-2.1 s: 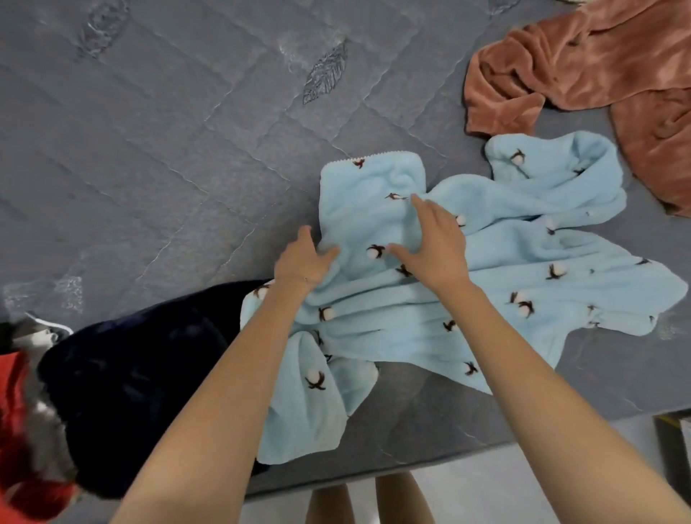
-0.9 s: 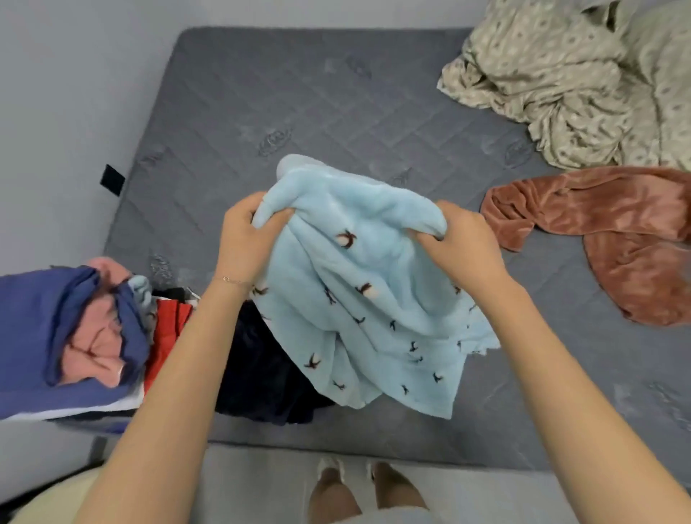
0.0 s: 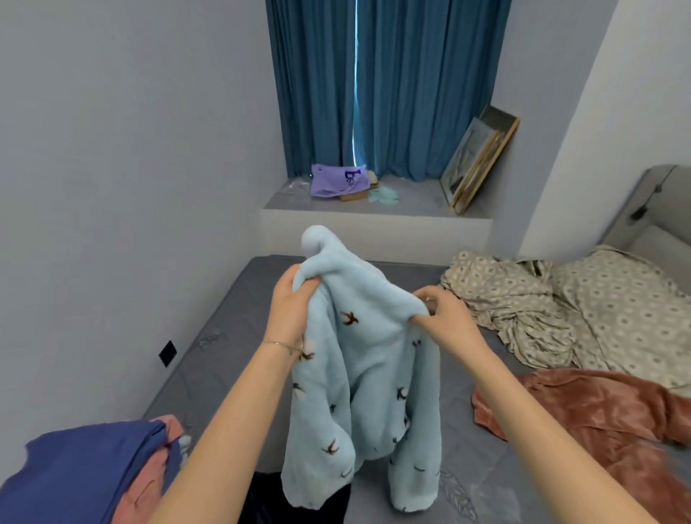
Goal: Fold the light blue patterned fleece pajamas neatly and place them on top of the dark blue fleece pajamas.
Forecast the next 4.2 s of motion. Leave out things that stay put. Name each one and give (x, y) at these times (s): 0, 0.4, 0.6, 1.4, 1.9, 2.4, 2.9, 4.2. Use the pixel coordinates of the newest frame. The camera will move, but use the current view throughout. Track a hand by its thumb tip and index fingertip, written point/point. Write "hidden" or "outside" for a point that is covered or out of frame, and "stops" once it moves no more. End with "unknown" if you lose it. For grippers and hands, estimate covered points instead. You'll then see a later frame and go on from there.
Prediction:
light blue patterned fleece pajama top: (365, 362) (369, 392) (370, 397) (367, 345) (390, 376) (411, 407) outside (429, 445)
left hand: (321, 270)/(322, 280) (375, 322)/(383, 324) (392, 346)/(400, 331) (346, 311)/(340, 301) (369, 312)/(362, 338) (393, 347)/(390, 362) (473, 451)/(477, 450) (388, 365)/(390, 369)
right hand: (412, 320)/(407, 307) (380, 289)/(371, 319) (395, 309)/(388, 320) (408, 263)/(384, 260) (461, 273)/(444, 272) (509, 319)/(497, 323) (583, 382)/(565, 385) (466, 373)/(468, 385)

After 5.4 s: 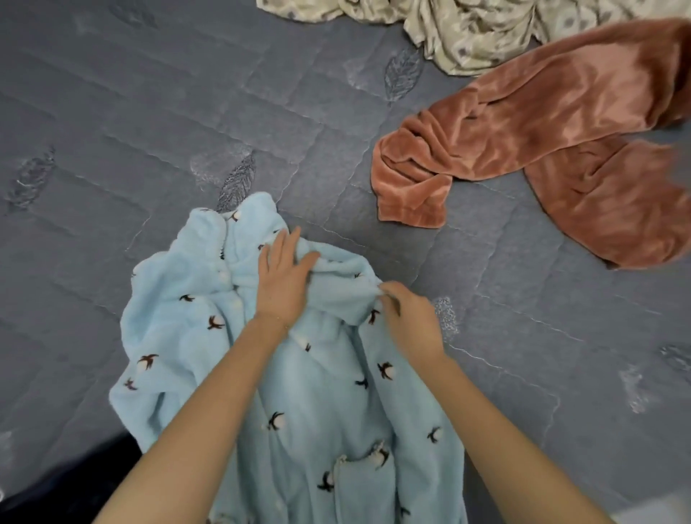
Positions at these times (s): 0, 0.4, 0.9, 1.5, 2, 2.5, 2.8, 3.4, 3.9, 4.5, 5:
light blue patterned fleece pajama top: (302, 373) (322, 354) (340, 332) (353, 300) (386, 292) (408, 275) (371, 283) (315, 335) (268, 375) (264, 383) (264, 397)
left hand: (302, 274)/(312, 258) (323, 202)/(320, 217) (411, 245)/(419, 215) (471, 218)/(464, 223) (533, 264)/(520, 253) (544, 217)/(539, 208) (530, 275)/(526, 248) (430, 262)/(398, 250) (178, 313)/(168, 314) (112, 368)/(139, 370) (141, 376)/(151, 351)
right hand: (388, 296)/(377, 291) (405, 271)/(423, 251) (473, 277)/(467, 277) (484, 316)/(505, 329) (544, 275)/(542, 279) (617, 240)/(625, 239) (614, 273)/(633, 280) (421, 230)/(409, 252) (257, 298)/(254, 288) (228, 340)/(243, 333) (166, 398)/(176, 380)

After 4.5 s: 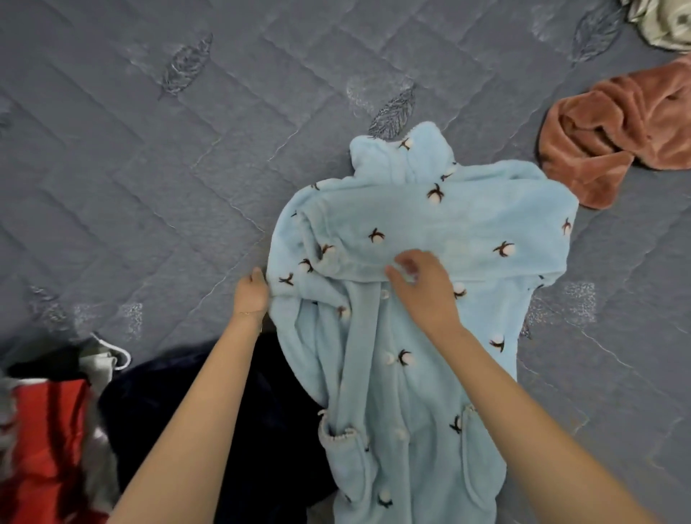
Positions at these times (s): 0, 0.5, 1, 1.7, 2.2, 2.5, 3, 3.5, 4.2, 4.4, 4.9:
light blue patterned fleece pajama top: (405, 319) (422, 330) (433, 339) (404, 345) (354, 335) (356, 332) (374, 326) (333, 326) (350, 324) (370, 320) (415, 308)
left hand: (256, 268)/(275, 278) (298, 281)/(305, 261) (316, 304)/(328, 293) (250, 244)/(271, 250) (161, 298)/(208, 282) (113, 259)/(98, 267) (134, 355)/(125, 335) (157, 279)/(166, 274) (213, 263)/(233, 259) (225, 259)/(243, 242) (268, 236)/(277, 218)
right hand: (387, 268)/(397, 266) (330, 306)/(332, 293) (373, 290)/(363, 275) (304, 294)/(297, 286) (280, 241)/(247, 237) (249, 269)/(257, 285) (244, 306)/(272, 281) (120, 367)/(150, 280) (194, 312)/(224, 251) (226, 312)/(259, 259) (344, 253)/(343, 253)

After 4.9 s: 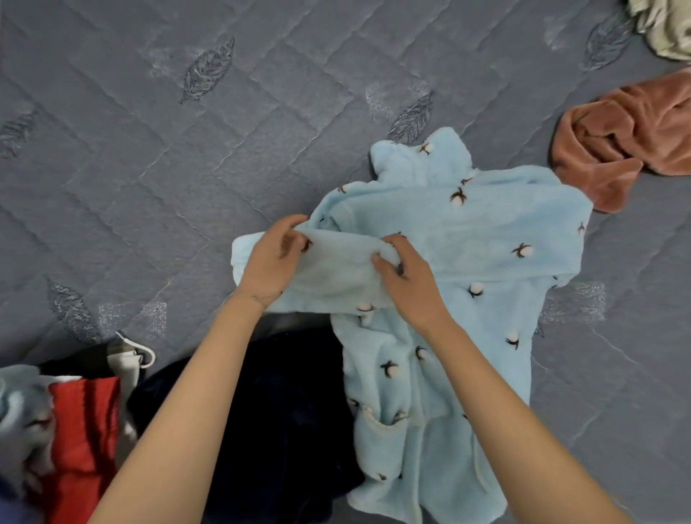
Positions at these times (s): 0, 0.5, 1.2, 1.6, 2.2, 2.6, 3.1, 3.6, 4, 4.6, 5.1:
light blue patterned fleece pajama top: (443, 308) (462, 304) (466, 293) (456, 289) (439, 315) (439, 327) (453, 342) (473, 367) (458, 352) (477, 387) (468, 375)
left hand: (299, 238)/(306, 221) (387, 233)/(365, 238) (332, 182)/(340, 196) (349, 179)/(345, 199) (381, 270)/(418, 226) (409, 402)/(425, 356) (379, 495)/(354, 470) (389, 490)/(369, 473) (390, 495)/(375, 474) outside (409, 515)/(403, 493)
right hand: (375, 255)/(373, 255) (589, 188)/(587, 179) (590, 199)/(595, 203) (576, 200)/(583, 206) (485, 275)/(506, 232) (485, 401)/(521, 358) (488, 485)/(500, 449) (564, 497)/outside (518, 507)/(528, 473) (564, 523)/(564, 523) outside/(545, 499)

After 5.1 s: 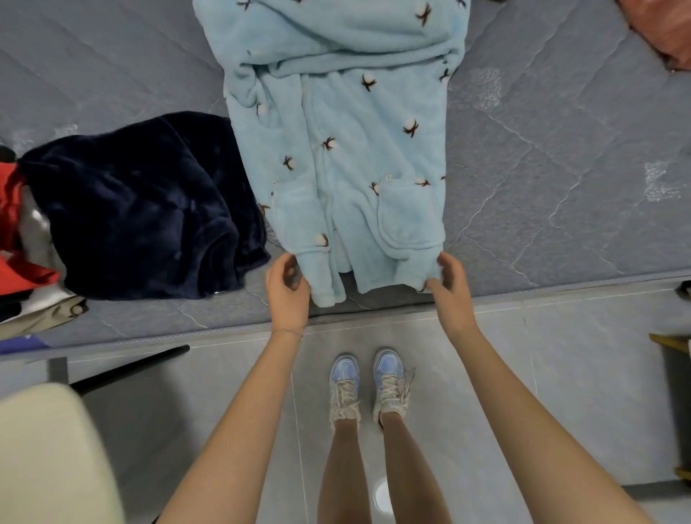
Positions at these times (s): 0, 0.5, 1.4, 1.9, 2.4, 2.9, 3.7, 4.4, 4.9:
light blue patterned fleece pajama top: (343, 119) (341, 125) (335, 113) (338, 68) outside outside outside stops
left hand: (307, 274)/(301, 257) (293, 258)/(298, 258) (273, 260)/(270, 255) (270, 143)/(257, 139) outside outside outside outside (210, 7)/(218, 26)
right hand: (426, 280)/(434, 254) (401, 261)/(409, 274) (419, 254)/(421, 258) (441, 142)/(427, 149) outside outside outside outside outside/(445, 1)

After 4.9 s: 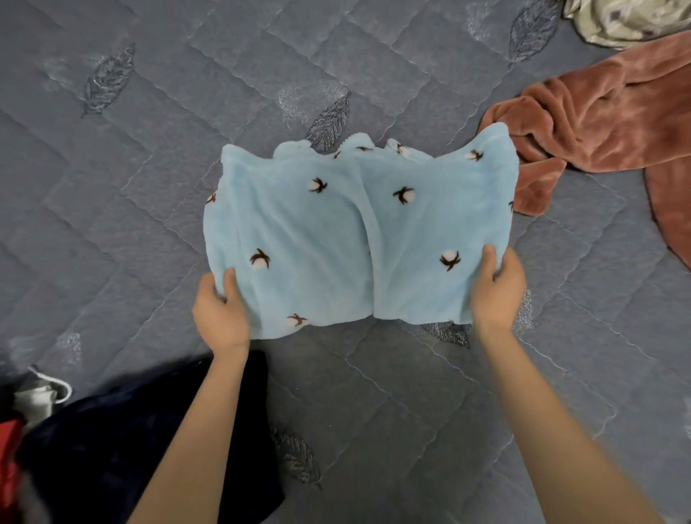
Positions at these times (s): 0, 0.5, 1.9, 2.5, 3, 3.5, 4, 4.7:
light blue patterned fleece pajama top: (358, 236) (363, 238) (250, 216) (221, 255) (240, 246) (243, 242) (241, 250) (285, 294)
left hand: (228, 270)/(236, 290) (201, 267)/(206, 273) (245, 224)/(228, 210) (175, 288)/(151, 267) (246, 260)/(225, 231) (243, 254)/(221, 227) (231, 258)/(184, 246) (241, 309)/(244, 309)
right hand: (491, 249)/(481, 262) (519, 246)/(508, 268) (269, 206)/(261, 174) (229, 240)/(245, 186) (240, 230)/(243, 198) (243, 225)/(242, 193) (220, 225)/(218, 163) (305, 283)/(322, 251)

